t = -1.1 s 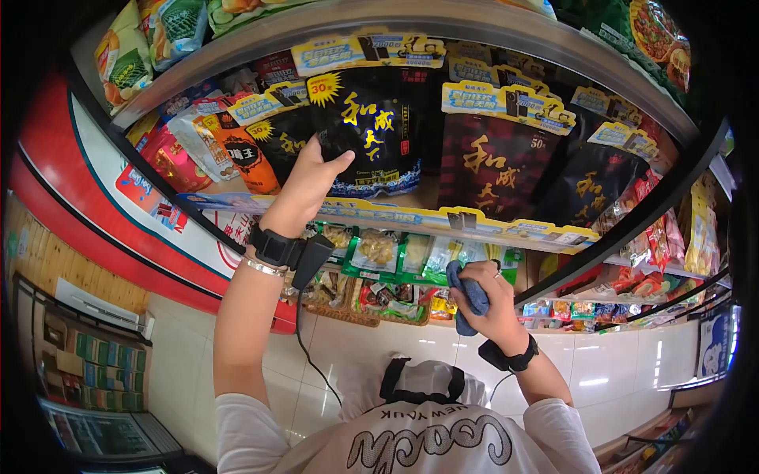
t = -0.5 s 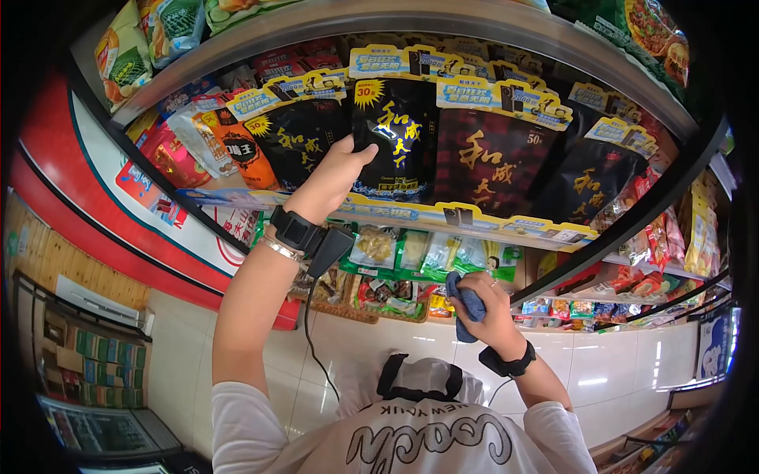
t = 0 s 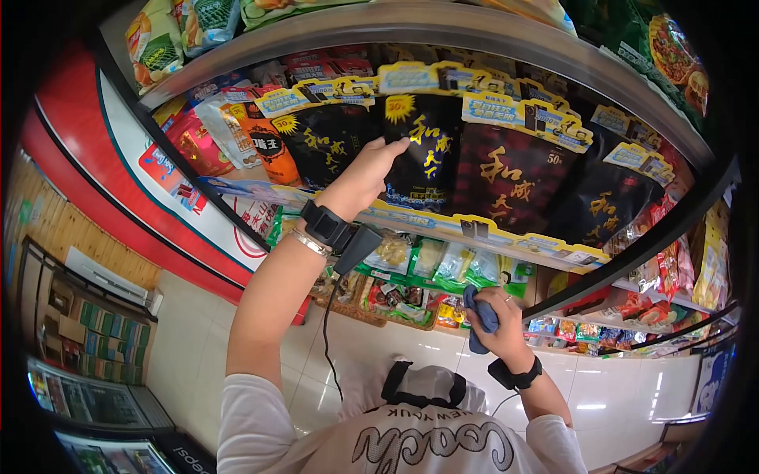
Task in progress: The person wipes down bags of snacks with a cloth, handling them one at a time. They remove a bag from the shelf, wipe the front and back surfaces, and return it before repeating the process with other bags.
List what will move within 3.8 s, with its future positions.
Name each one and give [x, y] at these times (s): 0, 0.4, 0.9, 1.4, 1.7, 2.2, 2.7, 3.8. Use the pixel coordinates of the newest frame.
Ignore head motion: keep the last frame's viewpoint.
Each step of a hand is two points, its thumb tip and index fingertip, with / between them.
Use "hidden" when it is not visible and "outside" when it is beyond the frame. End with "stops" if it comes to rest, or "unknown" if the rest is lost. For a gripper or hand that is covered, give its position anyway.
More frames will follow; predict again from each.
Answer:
black snack bag with gold lettering: [323, 140] [323, 140] [323, 140] [323, 140] [323, 140] [298, 148] [313, 139] [345, 133]
blue cleaning cloth: [479, 318] [480, 314] [480, 316] [469, 306] [458, 291] [446, 276] [452, 271] [460, 260]
left hand: [417, 141]/[413, 143] [408, 140]/[395, 154] [403, 151]/[378, 174] [372, 153]/[362, 159] [318, 137]/[304, 143] [311, 131]/[300, 120] [326, 118]/[325, 116] [362, 119]/[348, 103]
right hand: [472, 313]/[477, 298] [471, 311]/[476, 296] [472, 312]/[477, 297] [459, 302]/[464, 288] [447, 287]/[451, 272] [437, 270]/[442, 255] [442, 264]/[448, 249] [450, 255]/[457, 240]

